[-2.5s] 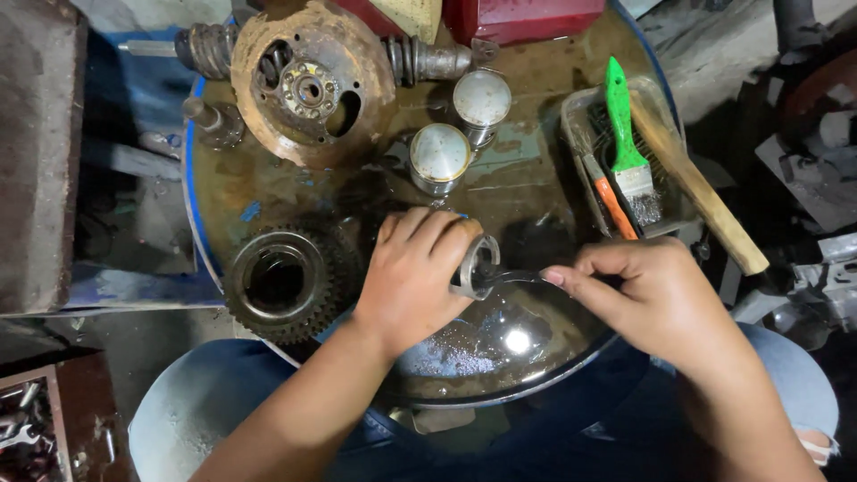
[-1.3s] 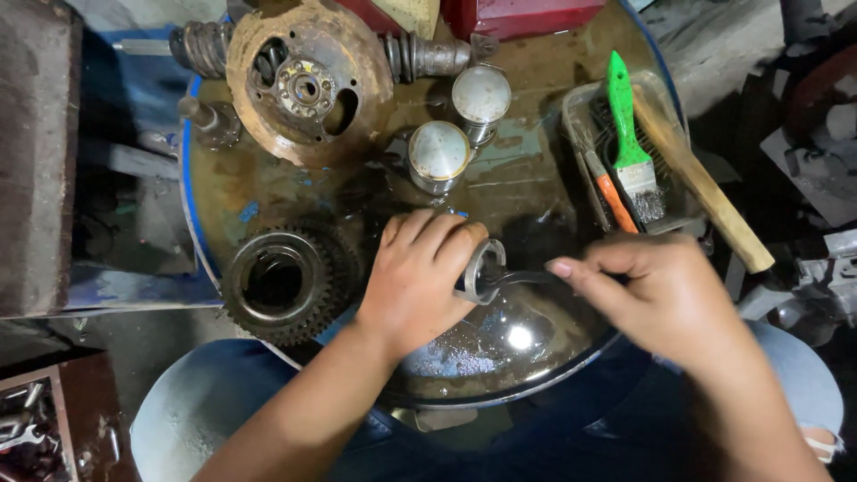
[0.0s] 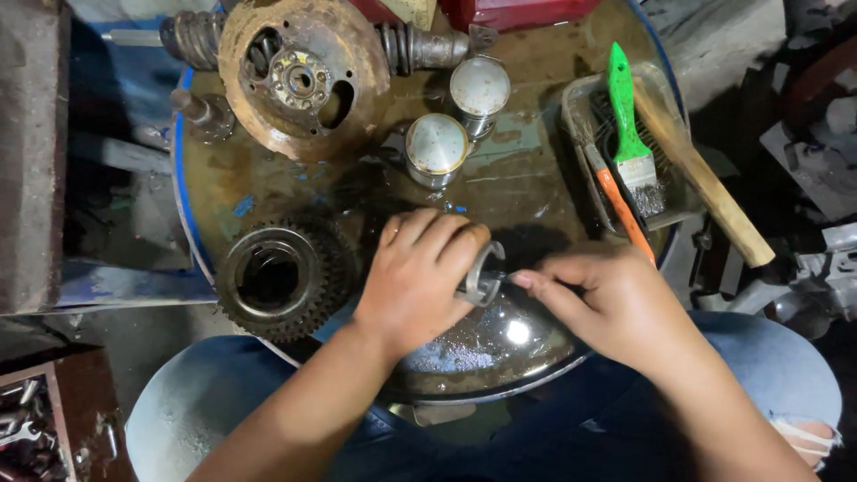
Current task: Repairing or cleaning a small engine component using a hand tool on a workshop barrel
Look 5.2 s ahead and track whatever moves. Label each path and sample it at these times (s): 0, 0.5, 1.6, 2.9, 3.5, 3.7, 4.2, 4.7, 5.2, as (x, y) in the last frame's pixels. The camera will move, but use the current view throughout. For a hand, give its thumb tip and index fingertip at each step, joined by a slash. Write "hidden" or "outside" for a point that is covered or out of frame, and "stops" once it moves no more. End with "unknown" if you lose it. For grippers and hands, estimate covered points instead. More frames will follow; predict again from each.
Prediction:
silver aluminium piston: (479, 273) (475, 267) (478, 268) (470, 258) (479, 274) (480, 275) (476, 267) (481, 276) (485, 278)
black toothbrush-style cleaning brush: (522, 278) (530, 278) (530, 281) (532, 285) (562, 295) (568, 301) (675, 275) (562, 279) (555, 275)
left hand: (484, 275)/(484, 236) (473, 271)/(476, 231) (492, 275)/(477, 234) (475, 258)/(468, 227) (491, 283)/(481, 241) (492, 281)/(482, 242) (490, 275)/(475, 236) (495, 283)/(483, 245) (487, 270)/(486, 243)
right hand: (522, 288)/(535, 298) (532, 295)/(546, 291) (522, 291)/(550, 280) (525, 302)/(524, 268) (576, 298)/(540, 287) (591, 309)/(548, 299) (767, 286)/(699, 274) (583, 281)/(548, 279) (581, 261)/(545, 270)

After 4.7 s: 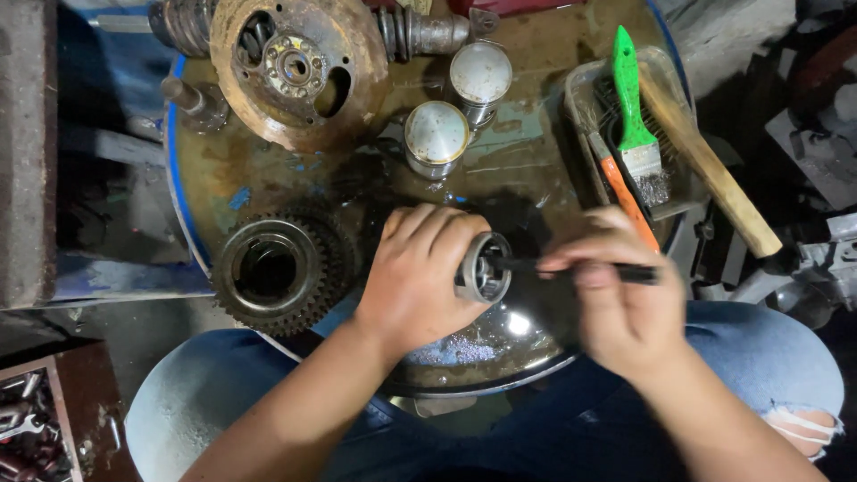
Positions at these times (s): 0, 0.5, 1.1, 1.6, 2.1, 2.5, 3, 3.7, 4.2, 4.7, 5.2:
silver aluminium piston: (482, 266) (486, 268) (491, 268) (487, 263) (488, 264) (483, 263) (486, 262) (486, 263) (472, 247) (474, 255) (486, 269)
black toothbrush-style cleaning brush: (565, 269) (558, 265) (540, 280) (573, 271) (552, 265) (537, 268) (577, 266) (568, 277) (667, 246) (698, 208) (555, 264)
left hand: (496, 273)/(484, 235) (488, 260)/(487, 232) (491, 270)/(490, 232) (493, 255)/(493, 230) (481, 255)/(491, 227) (480, 254)/(488, 225) (475, 247)/(484, 224) (478, 249)/(487, 228) (479, 248)/(466, 217) (489, 262)/(472, 226) (497, 284)/(485, 237)
right hand: (587, 271)/(550, 269) (585, 251)/(548, 260) (555, 277)/(531, 268) (582, 271)/(561, 267) (586, 254)/(561, 260) (564, 256)/(538, 262) (613, 259)/(578, 254) (591, 275)/(571, 264) (745, 239)/(702, 230) (801, 202)/(757, 202) (575, 252)/(543, 257)

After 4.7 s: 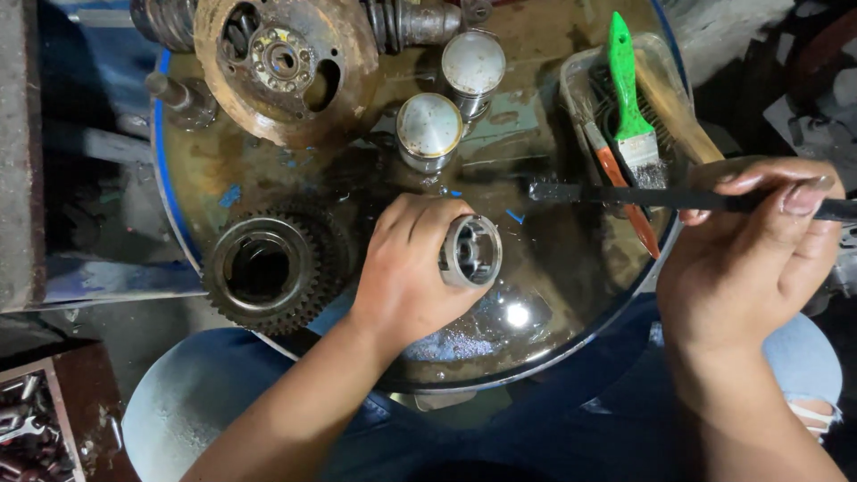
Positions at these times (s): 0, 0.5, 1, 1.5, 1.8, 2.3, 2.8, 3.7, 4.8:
silver aluminium piston: (470, 250) (482, 264) (481, 257) stops
black toothbrush-style cleaning brush: (696, 199) (551, 259) (582, 250) (539, 244) (554, 237) (553, 234) (554, 256) (570, 252) (575, 246)
left hand: (485, 257)/(467, 221) (494, 279)/(481, 232) (483, 251)/(478, 224) (479, 247)/(476, 224) (478, 249)/(479, 221) (477, 250)/(475, 215) (479, 255)/(484, 223) (485, 256)/(481, 223) (483, 249)/(477, 221)
right hand: (800, 192)/(756, 192) (572, 246)/(540, 252) (633, 230)/(596, 237) (572, 219)/(541, 230) (607, 210)/(566, 196) (602, 210)/(568, 195) (585, 243)/(556, 218) (614, 236)/(578, 210) (622, 223)/(596, 191)

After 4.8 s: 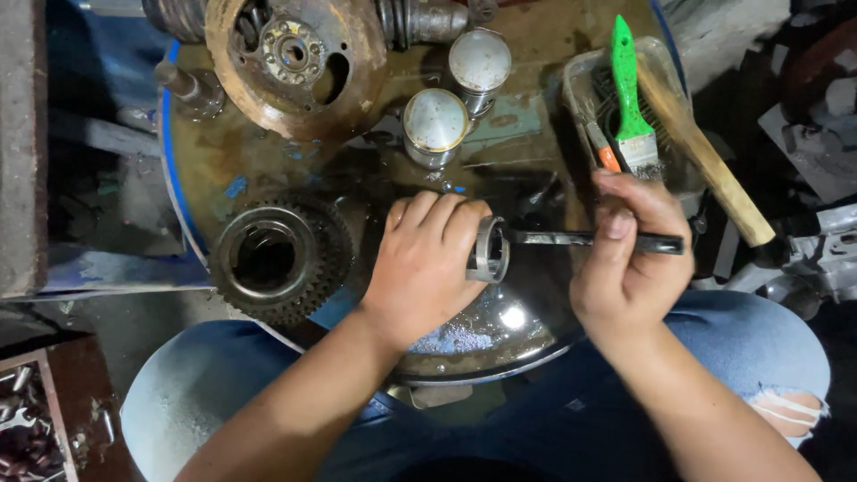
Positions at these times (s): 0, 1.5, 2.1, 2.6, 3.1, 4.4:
black toothbrush-style cleaning brush: (578, 240) (538, 250) (595, 241) (551, 250) (570, 240) (545, 236)
left hand: (486, 243)/(482, 214) (484, 239)/(483, 215) (485, 253)/(487, 218) (479, 270)/(486, 218) (490, 243)/(487, 220) (484, 239)/(482, 214)
right hand: (625, 217)/(600, 185) (563, 232)/(545, 214) (647, 216)/(626, 177) (576, 236)/(574, 197) (607, 225)/(587, 183) (569, 218)/(551, 193)

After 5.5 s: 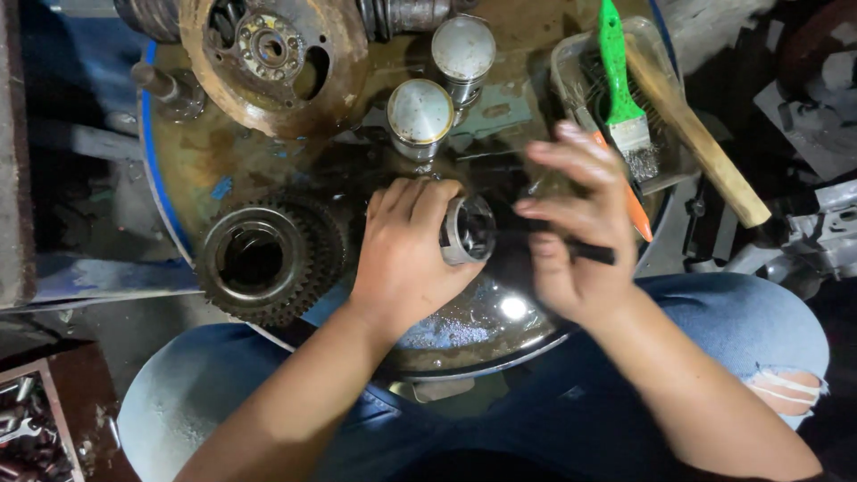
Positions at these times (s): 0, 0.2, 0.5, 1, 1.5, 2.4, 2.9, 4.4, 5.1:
silver aluminium piston: (466, 229) (465, 226) (467, 232) (469, 236) (471, 228) (482, 238) (479, 236) (478, 243) (478, 246)
black toothbrush-style cleaning brush: (536, 232) (535, 235) (564, 221) (529, 230) (559, 213) (552, 232) (546, 235) (572, 240) (558, 257)
left hand: (480, 244)/(457, 197) (478, 241)/(459, 196) (478, 234)/(461, 204) (468, 229)/(468, 201) (468, 222)/(464, 191) (477, 238)/(480, 201) (474, 234)/(477, 196) (481, 240)/(481, 203) (479, 258)/(477, 205)
right hand: (545, 240)/(518, 211) (542, 235)/(520, 225) (583, 209)/(560, 210) (544, 209)/(522, 185) (587, 187)/(561, 157) (568, 206)/(551, 183) (566, 211)/(537, 206) (594, 218)/(558, 206) (567, 244)/(534, 225)

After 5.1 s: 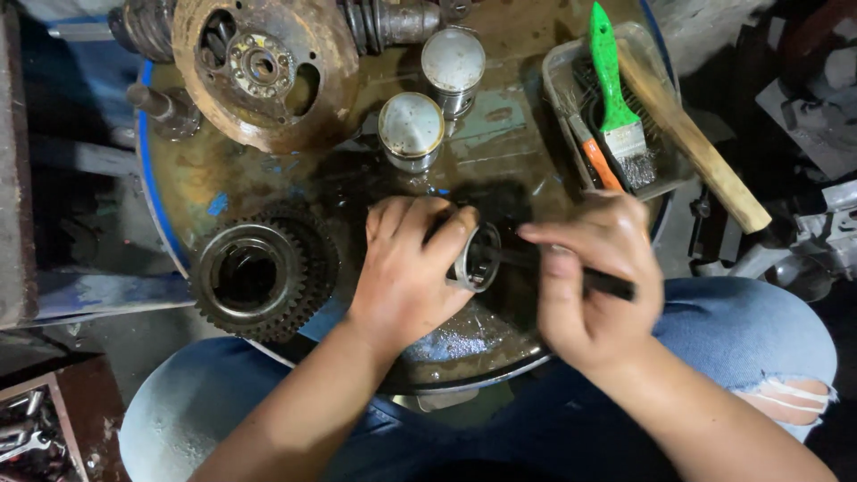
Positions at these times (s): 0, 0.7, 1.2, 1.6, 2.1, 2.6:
silver aluminium piston: (474, 256) (474, 256) (478, 257) (463, 245) (464, 256) (461, 268)
black toothbrush-style cleaning brush: (552, 268) (551, 266) (578, 254) (616, 229) (664, 213) (644, 213)
left hand: (476, 267)/(472, 214) (477, 264)/(472, 213) (477, 264)/(479, 217) (473, 249)/(461, 210) (474, 261)/(472, 218) (475, 262)/(470, 227)
right hand: (560, 254)/(527, 235) (560, 252)/(518, 239) (600, 233)/(554, 215) (657, 199)/(607, 197) (722, 185)/(725, 189) (697, 203)/(685, 202)

